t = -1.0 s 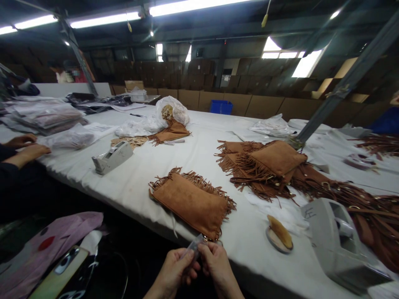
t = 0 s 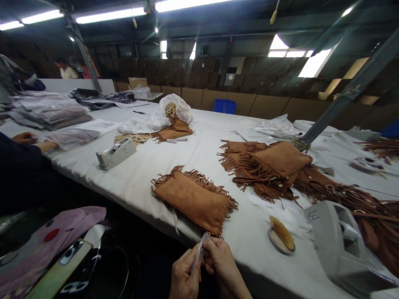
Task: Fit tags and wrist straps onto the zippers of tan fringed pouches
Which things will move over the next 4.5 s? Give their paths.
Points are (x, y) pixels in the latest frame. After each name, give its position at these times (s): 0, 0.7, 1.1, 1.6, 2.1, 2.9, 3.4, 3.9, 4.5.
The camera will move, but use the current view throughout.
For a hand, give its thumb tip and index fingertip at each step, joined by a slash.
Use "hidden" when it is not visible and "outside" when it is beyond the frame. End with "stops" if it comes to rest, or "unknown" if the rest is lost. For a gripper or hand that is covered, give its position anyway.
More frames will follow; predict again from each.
short clear plastic sleeve: (199, 252) (208, 245) (201, 257) (209, 251) (211, 249) (205, 250) (201, 254) (202, 255) (200, 276)
left hand: (208, 257)/(214, 244) (210, 259)/(219, 247) (200, 280)/(208, 279) (224, 246)/(224, 260) (221, 253)/(217, 266) (206, 255)/(208, 266) (211, 255)/(210, 266) (206, 259)/(209, 268) (210, 246)/(219, 270)
right hand: (211, 239)/(214, 248) (218, 232)/(214, 242) (215, 237)/(215, 244) (217, 238)/(217, 245) (215, 245)/(215, 253) (212, 244)/(213, 263) (212, 241)/(209, 253) (212, 240)/(212, 259) (209, 246)/(214, 263)

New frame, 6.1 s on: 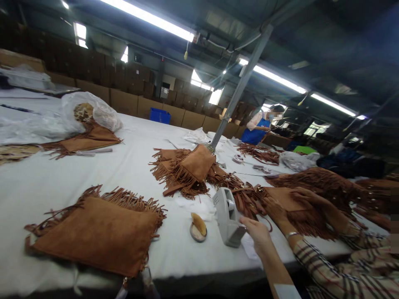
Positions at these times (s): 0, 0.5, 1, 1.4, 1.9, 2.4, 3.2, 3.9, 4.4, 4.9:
short clear plastic sleeve: hidden hidden hidden (117, 296) (115, 296) (118, 295) (117, 291) outside outside outside
piece of clear tape: hidden (242, 227) (189, 259) outside outside hidden hidden hidden hidden hidden
right hand: (247, 217)/(244, 221) (255, 226)/(252, 232) (232, 262)/(231, 266) (125, 298)/outside (123, 292)/outside (123, 290)/outside (124, 289)/outside (139, 289)/(142, 278) (121, 290)/(131, 274) (120, 288)/(131, 279)

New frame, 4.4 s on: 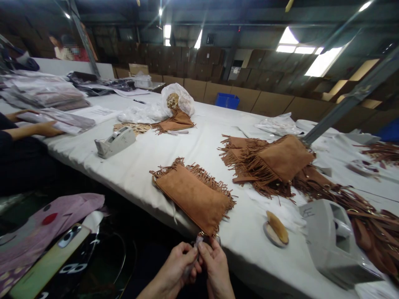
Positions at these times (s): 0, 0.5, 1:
short clear plastic sleeve: (198, 244) (198, 243) (199, 256)
left hand: (208, 243)/(205, 252) (202, 255)/(209, 245) (206, 260)/(209, 270)

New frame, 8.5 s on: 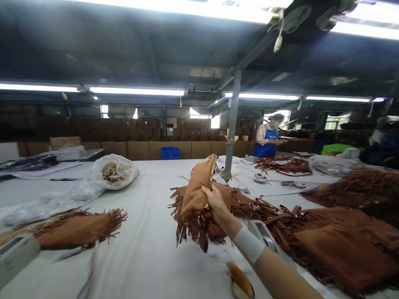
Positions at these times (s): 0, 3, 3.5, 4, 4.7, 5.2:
tan fringed pouch: (198, 195) (204, 251) (204, 251) (159, 279) (158, 273) (158, 273)
long clear plastic sleeve: hidden (314, 263) (310, 263) outside outside outside
right hand: (210, 188)/(209, 185) (321, 278)/(321, 279) (333, 269)/(321, 265) outside outside outside

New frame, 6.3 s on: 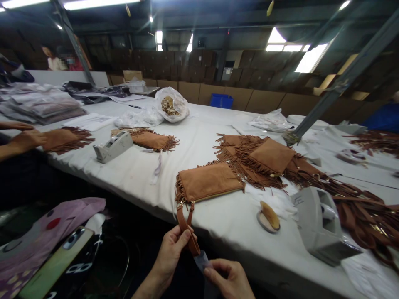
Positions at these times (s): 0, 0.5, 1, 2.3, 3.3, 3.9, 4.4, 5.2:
long clear plastic sleeve: (204, 268) (191, 264) (163, 260) (175, 229) (184, 223) (183, 225) (184, 225) (184, 220)
left hand: (199, 229)/(201, 231) (201, 235)/(204, 236) (179, 238)/(182, 253) (194, 208)/(195, 219) (199, 215)/(194, 224) (199, 216)/(194, 224) (200, 214)/(197, 221) (205, 203)/(198, 211)
right hand: (211, 267)/(210, 270) (201, 254)/(195, 255) (191, 237)/(187, 236) (196, 206)/(191, 204) (197, 188)/(195, 193) (199, 192)/(196, 194) (203, 205)/(196, 206) (204, 202)/(197, 200)

